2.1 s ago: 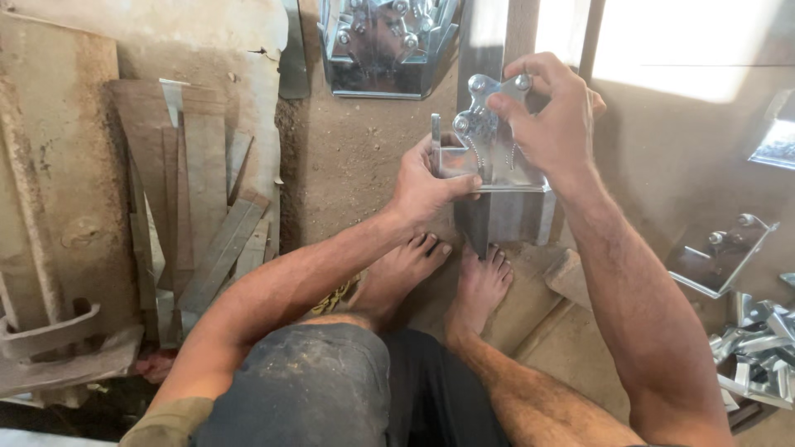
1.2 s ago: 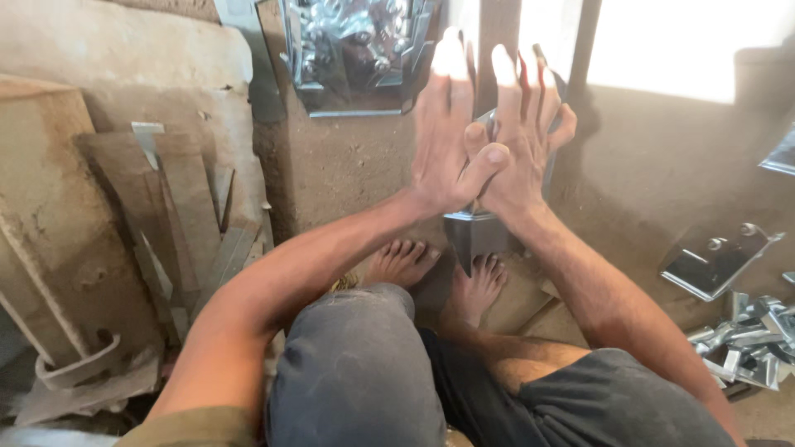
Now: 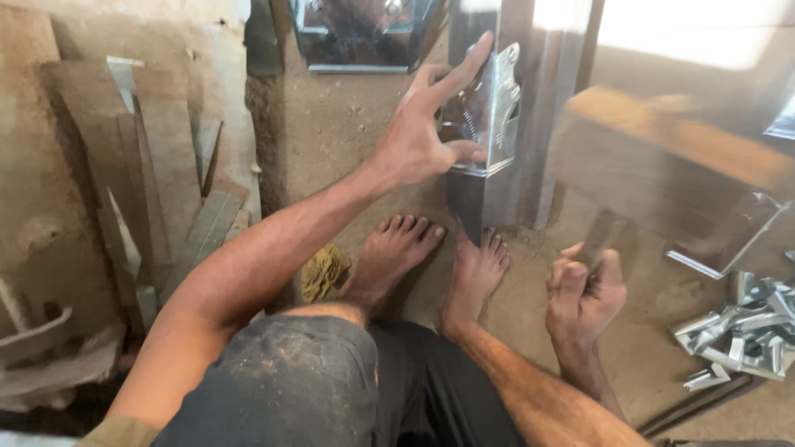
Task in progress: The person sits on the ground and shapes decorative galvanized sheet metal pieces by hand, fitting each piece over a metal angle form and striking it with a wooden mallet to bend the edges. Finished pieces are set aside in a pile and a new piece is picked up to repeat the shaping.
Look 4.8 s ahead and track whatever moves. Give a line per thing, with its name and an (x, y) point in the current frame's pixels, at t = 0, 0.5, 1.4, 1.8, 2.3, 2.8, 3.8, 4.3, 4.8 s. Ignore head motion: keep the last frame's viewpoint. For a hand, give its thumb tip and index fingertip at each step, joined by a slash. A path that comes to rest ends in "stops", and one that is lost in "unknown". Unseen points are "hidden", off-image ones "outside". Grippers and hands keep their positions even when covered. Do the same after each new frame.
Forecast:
wooden mallet: (665, 168) (586, 132) (680, 79) (708, 203) (700, 228) (664, 145) (569, 261) stops
embossed sheet metal corner piece: (487, 114) (481, 121) (487, 115) (506, 159) (487, 130) (488, 129) (483, 130) (569, 147) outside
embossed sheet metal corner piece: (360, 30) (360, 30) (360, 30) (360, 30) (360, 30) (360, 30) (360, 30) (389, 1) (385, 74)
left hand: (487, 165)/(483, 43) (482, 179)/(480, 51) (492, 166)/(486, 36) (508, 165)/(551, 141) (479, 170)/(471, 70) (480, 172)/(469, 76) (368, 34)/outside (357, 46)/outside (361, 30)/(362, 21)
right hand: (566, 264)/(559, 261) (549, 235)/(543, 249) (592, 198)/(566, 223) (613, 270)/(580, 280) (610, 305)/(585, 281) (575, 248)/(567, 274) (570, 280)/(579, 247) (598, 141)/(586, 75) (747, 132)/outside

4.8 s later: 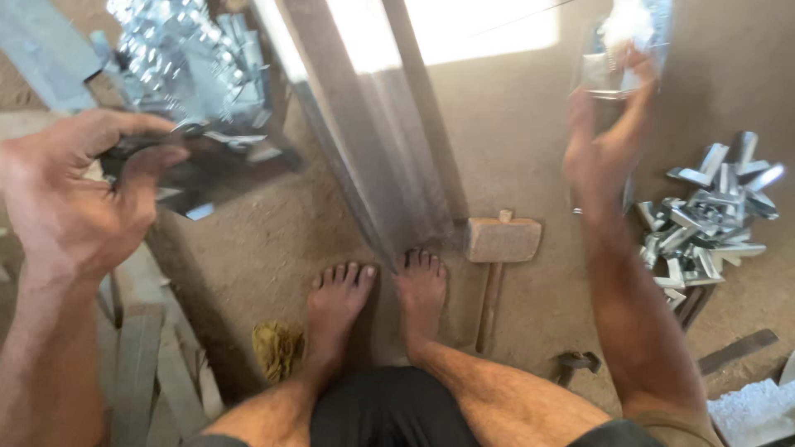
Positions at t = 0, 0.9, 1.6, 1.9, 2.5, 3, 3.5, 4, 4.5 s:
wooden mallet: (503, 241) (503, 241) (503, 241) (503, 241) (503, 241) (503, 241) (514, 236) (518, 113) (438, 134)
embossed sheet metal corner piece: (619, 52) (581, 92) stops
embossed sheet metal corner piece: (211, 168) (350, 179) (350, 181) (347, 182) (350, 170) stops
left hand: (183, 134)/(180, 126) (351, 218)/(321, 169) (359, 214)/(330, 173) (337, 209)/(254, 154) (378, 160)/(298, 91) (335, 145)/(264, 77) (374, 207)/(317, 117) (369, 207)/(313, 115) (374, 205)/(320, 111)
right hand: (570, 92)/(621, 48) (398, 204)/(400, 152) (337, 142)/(343, 93) (336, 144)/(345, 99) (339, 138)/(342, 94) (408, 156)/(436, 111) (502, 300)/(521, 286) (493, 243)/(479, 255) (456, 238)/(462, 247)

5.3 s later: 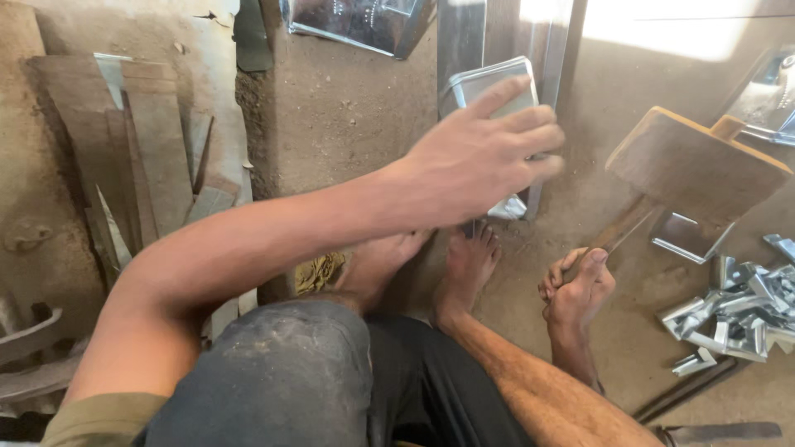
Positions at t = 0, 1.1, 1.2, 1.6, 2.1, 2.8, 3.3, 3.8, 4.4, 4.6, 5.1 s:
wooden mallet: (696, 168) (715, 261) (549, 150) (637, 194) (589, 242) stops
embossed sheet metal corner piece: (497, 124) (487, 116) (483, 108) (484, 114) (476, 116) (724, 214) (720, 216) (714, 220) stops
embossed sheet metal corner piece: (352, 22) (352, 22) (352, 22) (352, 22) (352, 22) outside outside (481, 113) stops
left hand: (494, 162)/(562, 154) (479, 158)/(469, 62) (480, 159)/(469, 61) (484, 160)/(474, 57) (351, 19)/outside (340, 4)/outside (353, 0)/outside (448, 107)/(419, 35) (451, 155)/(434, 100) (451, 158)/(433, 98) (453, 155)/(436, 107)
right hand: (602, 248)/(568, 263) (613, 270)/(583, 271) (585, 249)/(569, 268) (570, 280)/(548, 296) (502, 148)/(424, 120) (704, 221)/(769, 221) (629, 191)/(671, 161) (507, 151)/(517, 120) (498, 157)/(518, 111) (497, 155)/(517, 109) (512, 114)/(581, 38)

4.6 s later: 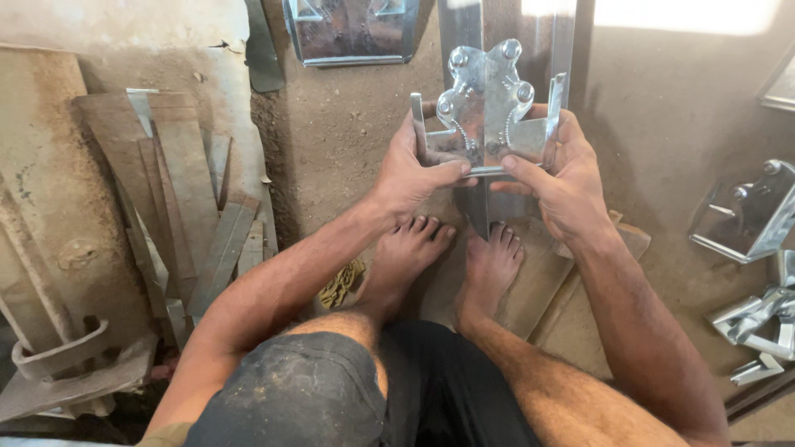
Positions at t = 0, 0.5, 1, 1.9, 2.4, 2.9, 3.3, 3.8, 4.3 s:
wooden mallet: (626, 242) (626, 242) (626, 242) (626, 242) (626, 242) (665, 174) (743, 156) (701, 69) (704, 112)
embossed sheet metal corner piece: (486, 118) (485, 115) (474, 117) (486, 91) (478, 111) (477, 114) (475, 113) (480, 114) (493, 115)
left hand: (464, 164)/(445, 107) (467, 161)/(448, 114) (466, 158)/(427, 100) (506, 87)/(469, 6) (483, 151)/(455, 39) (492, 169)/(472, 48) (491, 165)/(474, 41) (492, 164)/(474, 43) (509, 132)/(449, 39)
right hand: (510, 158)/(529, 112) (521, 117)/(588, 37) (477, 72)/(495, 35) (472, 73)/(490, 24) (576, 269)/(624, 267) (593, 271)/(581, 264) (612, 228)/(591, 235) (609, 194)/(579, 218) (632, 221)/(597, 241)

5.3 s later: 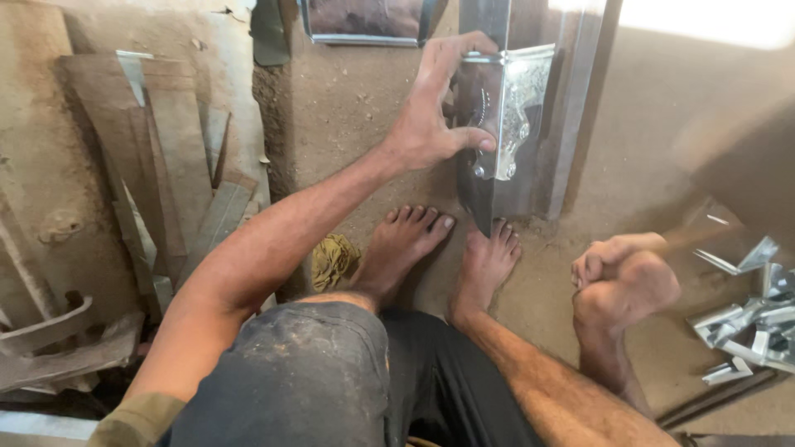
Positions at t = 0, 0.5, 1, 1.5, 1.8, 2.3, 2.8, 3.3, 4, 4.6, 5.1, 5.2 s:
wooden mallet: (752, 174) (622, 155) (621, 193) (600, 256) stops
embossed sheet metal corner piece: (504, 109) (506, 107) (506, 106) (501, 106) (507, 103) outside outside outside outside outside stops
embossed sheet metal corner piece: (366, 19) (366, 19) (366, 19) (366, 19) (366, 19) outside (508, 79) (489, 90) (497, 110) (501, 109) (494, 106) (493, 105)
left hand: (501, 155)/(489, 45) (503, 153)/(487, 52) (503, 150)/(491, 43) (385, 9)/outside (371, 26)/outside outside (457, 51)/(450, 31) (428, 59)/(424, 40) (470, 101)/outside (473, 153)/(463, 105) (479, 148)/(467, 105) (476, 150)/(452, 90)
right hand: (612, 242)/(594, 242) (567, 246)/(555, 256) (575, 277)/(559, 292) (578, 181)/(519, 149) (508, 118)/(462, 102) outside (778, 79)/outside outside (519, 150)/(531, 117) (515, 157)/(537, 111) (488, 56)/(520, 0) (487, 60)/(520, 6)

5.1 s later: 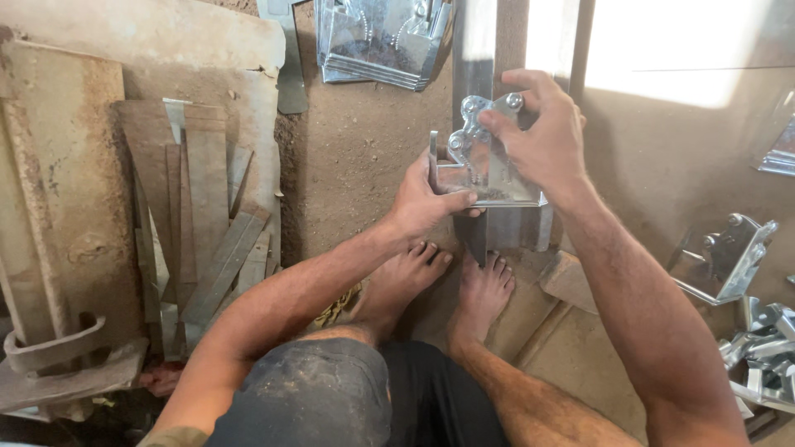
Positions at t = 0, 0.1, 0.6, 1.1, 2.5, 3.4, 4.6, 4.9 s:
wooden mallet: (569, 283) (569, 283) (569, 283) (569, 283) (707, 246) (696, 171) (593, 198) (607, 201)
left hand: (475, 193)/(463, 157) (472, 194)/(451, 144) (529, 135)/(483, 71) (524, 132)/(503, 58) (489, 206)/(485, 101) (510, 171)/(452, 90) (494, 207)/(479, 115) (490, 205)/(477, 116)
right hand: (480, 117)/(505, 76) (480, 120)/(506, 80) (503, 118)/(512, 83) (480, 120)/(507, 76) (574, 287)/(567, 289) (616, 261)/(582, 275) (579, 288)/(569, 303) (550, 300)/(542, 297)

